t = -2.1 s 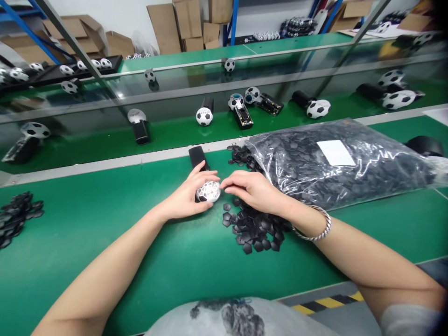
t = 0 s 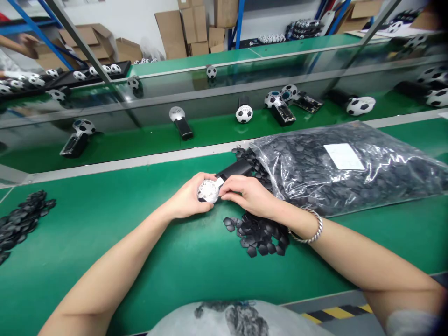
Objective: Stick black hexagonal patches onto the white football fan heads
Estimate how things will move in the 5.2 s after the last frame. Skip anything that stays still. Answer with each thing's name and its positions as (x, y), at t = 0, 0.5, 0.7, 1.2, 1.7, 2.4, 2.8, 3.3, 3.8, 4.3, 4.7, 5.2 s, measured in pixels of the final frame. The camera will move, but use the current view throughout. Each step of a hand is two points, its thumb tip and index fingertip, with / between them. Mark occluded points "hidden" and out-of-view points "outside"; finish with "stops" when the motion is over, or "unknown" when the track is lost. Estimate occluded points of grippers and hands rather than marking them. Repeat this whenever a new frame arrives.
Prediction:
football-pattern handheld fan: (216, 185) (217, 186) (223, 182) (179, 111) (193, 121) stops
football-pattern handheld fan: (181, 121) (181, 121) (181, 121) (181, 121) (190, 145) (206, 184) (213, 184) (216, 183) (218, 181) (210, 183) stops
left hand: (211, 204)/(216, 180) (216, 202)/(220, 183) (215, 198)/(217, 183) (176, 129)/(165, 124) unknown
right hand: (223, 196)/(221, 197) (218, 197)/(219, 197) (220, 194)/(221, 191) (253, 186)/(249, 186) (251, 185)/(248, 186) (241, 181)/(236, 182) (234, 185)/(226, 185) (224, 193)/(221, 194) (223, 189)/(220, 173) (239, 188)/(240, 189) (240, 187)/(239, 188) (232, 190)/(228, 192)

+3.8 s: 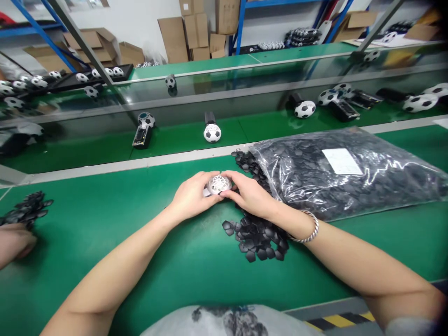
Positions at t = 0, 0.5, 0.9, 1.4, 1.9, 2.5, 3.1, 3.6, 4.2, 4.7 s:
football-pattern handheld fan: (218, 185) (208, 187) (209, 187) (209, 188) (208, 186) (209, 185) (212, 185) (213, 185) (212, 182) (217, 184)
left hand: (223, 196)/(221, 175) (197, 190)/(219, 175) (198, 189)/(221, 178) (199, 190)/(220, 176) (224, 201)/(219, 177) (218, 206)/(223, 181) (212, 208)/(220, 184) (221, 208)/(224, 186) (215, 204)/(215, 178) (208, 202)/(216, 180)
right hand: (223, 192)/(219, 177) (238, 191)/(239, 192) (239, 191)/(238, 191) (231, 194)/(227, 196) (225, 196)/(229, 196) (235, 202)/(234, 200) (229, 198)/(226, 200) (220, 202)/(219, 201) (240, 203)/(238, 200) (229, 199)/(224, 195)

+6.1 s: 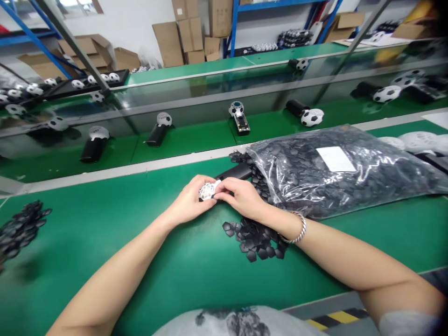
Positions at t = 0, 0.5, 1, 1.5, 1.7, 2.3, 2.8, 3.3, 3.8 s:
football-pattern handheld fan: (214, 187) (214, 170) (214, 149) (214, 127) stops
football-pattern handheld fan: hidden (445, 158) (409, 152) (261, 170) (185, 177) (206, 199) (212, 195) stops
right hand: (215, 196)/(215, 196) (352, 134)/(358, 125) (417, 158)/(417, 157) (302, 206)/(266, 193) (236, 192)/(232, 190) (241, 193)/(236, 194) (224, 204)/(222, 204) (221, 202)/(220, 191) (225, 195)/(223, 185)

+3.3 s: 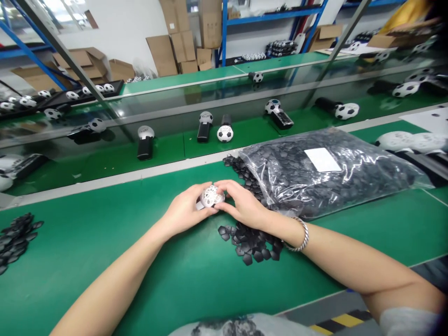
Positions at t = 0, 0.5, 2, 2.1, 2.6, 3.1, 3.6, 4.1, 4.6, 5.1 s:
football-pattern handheld fan: (209, 197) (211, 198) (201, 195) stops
left hand: (217, 209)/(214, 185) (216, 209)/(214, 185) (191, 197)/(214, 185) (194, 201)/(214, 185) (210, 211)/(214, 184) (208, 212)/(213, 186) (209, 214)/(215, 189) (216, 215)/(216, 187) stops
right hand: (218, 205)/(216, 194) (221, 198)/(219, 189) (235, 200)/(235, 198) (234, 204)/(234, 202) (232, 207)/(228, 202) (225, 207)/(224, 206) (231, 200)/(221, 197) (218, 208)/(217, 210) (215, 206)/(210, 208) (219, 202)/(218, 191)

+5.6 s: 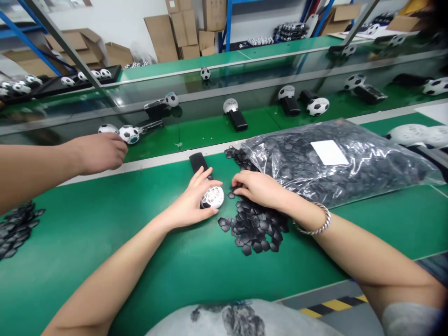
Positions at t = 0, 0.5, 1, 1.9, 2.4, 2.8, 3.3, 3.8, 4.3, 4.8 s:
left hand: (213, 209)/(221, 185) (205, 206)/(218, 187) (216, 205)/(220, 186) (217, 204)/(220, 186) (217, 209)/(219, 185) (216, 205)/(221, 187) (217, 207)/(215, 183) (205, 200)/(209, 183) (205, 204)/(211, 183) (207, 205)/(214, 183)
right hand: (235, 192)/(233, 189) (228, 196)/(225, 198) (214, 200)/(216, 200) (215, 199)/(217, 200) (217, 201)/(212, 203) (215, 200)/(218, 201) (221, 222)/(222, 216) (226, 213)/(219, 214) (221, 202)/(217, 199) (214, 198)/(214, 200)

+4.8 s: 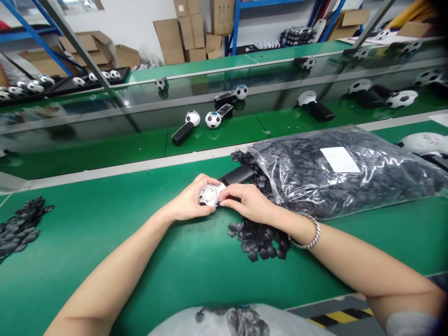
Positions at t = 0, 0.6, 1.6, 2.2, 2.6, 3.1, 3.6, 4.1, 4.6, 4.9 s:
football-pattern handheld fan: (217, 189) (221, 187) (172, 120) (206, 120) stops
football-pattern handheld fan: (314, 105) (314, 105) (314, 105) (362, 84) (357, 90) (366, 87) (334, 54) (168, 182) (148, 185) (189, 188)
football-pattern handheld fan: (187, 126) (187, 126) (187, 126) (229, 113) (271, 64) (284, 85) (228, 123) (135, 199) (124, 201) (124, 201)
football-pattern fan with open handle: (232, 95) (232, 95) (232, 95) (232, 95) (232, 95) (254, 96) (193, 125) (132, 177) (115, 186) (115, 186)
left hand: (214, 208)/(221, 187) (215, 203)/(221, 192) (176, 128)/(166, 128) (228, 126)/(220, 122) (267, 81)/(259, 81) (280, 93)/(275, 92) (238, 123)/(230, 127) (142, 198)/(135, 199) (171, 198)/(161, 173) (182, 207)/(187, 175)
right hand: (222, 202)/(221, 203) (218, 201)/(220, 200) (326, 150)/(324, 149) (346, 104)/(359, 95) (344, 109)/(357, 107) (352, 105)/(366, 105) (319, 92)/(312, 102) (166, 210)/(176, 187) (253, 227)/(247, 213) (237, 208)/(231, 206)

